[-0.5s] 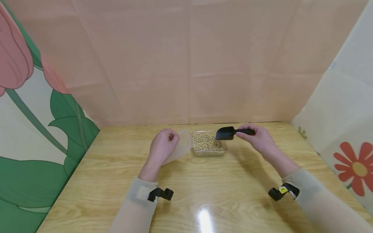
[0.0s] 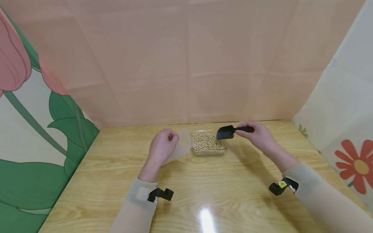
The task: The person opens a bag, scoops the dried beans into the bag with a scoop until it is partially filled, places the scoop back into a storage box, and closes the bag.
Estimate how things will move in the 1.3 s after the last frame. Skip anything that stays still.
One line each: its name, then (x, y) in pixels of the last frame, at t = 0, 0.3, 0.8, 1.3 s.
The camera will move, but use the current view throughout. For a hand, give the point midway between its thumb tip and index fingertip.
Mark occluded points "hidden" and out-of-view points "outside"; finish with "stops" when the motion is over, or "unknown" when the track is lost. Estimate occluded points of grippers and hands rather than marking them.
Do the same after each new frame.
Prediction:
black plastic scoop: (231, 131) (229, 131) (226, 131) (222, 133)
right hand: (243, 130) (241, 130) (238, 129) (232, 132)

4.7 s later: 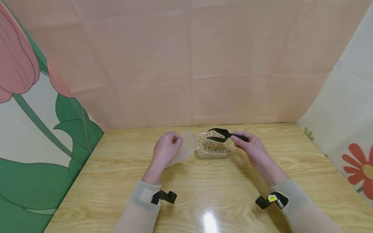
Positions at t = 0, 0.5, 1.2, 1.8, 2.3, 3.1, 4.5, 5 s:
black plastic scoop: (225, 135) (221, 134) (212, 136) (205, 140) (204, 141) (204, 141) (227, 136) (230, 137)
right hand: (238, 135) (235, 135) (226, 137) (217, 139) (215, 140) (216, 140) (240, 135) (242, 136)

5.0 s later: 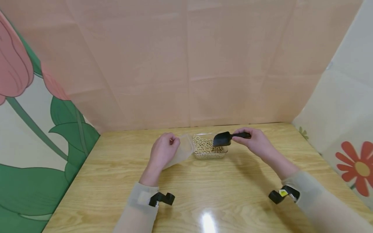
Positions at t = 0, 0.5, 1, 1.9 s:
black plastic scoop: (227, 138) (227, 139) (225, 141) (219, 144)
right hand: (239, 137) (239, 137) (236, 138) (229, 143)

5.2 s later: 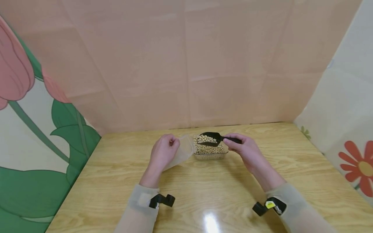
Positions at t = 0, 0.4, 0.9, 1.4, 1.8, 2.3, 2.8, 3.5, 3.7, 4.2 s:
black plastic scoop: (217, 138) (211, 138) (205, 140) (203, 141) (202, 143) (201, 143) (202, 141) (219, 137) (224, 138) (229, 139)
right hand: (231, 139) (225, 138) (219, 139) (216, 141) (214, 142) (213, 143) (215, 141) (232, 137) (238, 137) (241, 138)

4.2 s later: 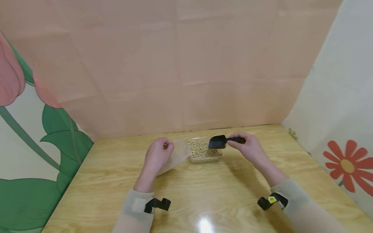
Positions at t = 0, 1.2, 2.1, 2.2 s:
black plastic scoop: (223, 141) (220, 142) (215, 144) (214, 145)
right hand: (235, 140) (231, 140) (225, 143) (225, 144)

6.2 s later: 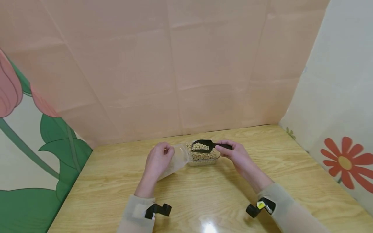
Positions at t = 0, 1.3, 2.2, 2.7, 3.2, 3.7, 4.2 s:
black plastic scoop: (209, 146) (196, 150) (192, 151) (192, 150) (205, 144) (213, 143) (217, 142)
right hand: (222, 145) (210, 148) (203, 150) (204, 149) (218, 143) (226, 141) (229, 141)

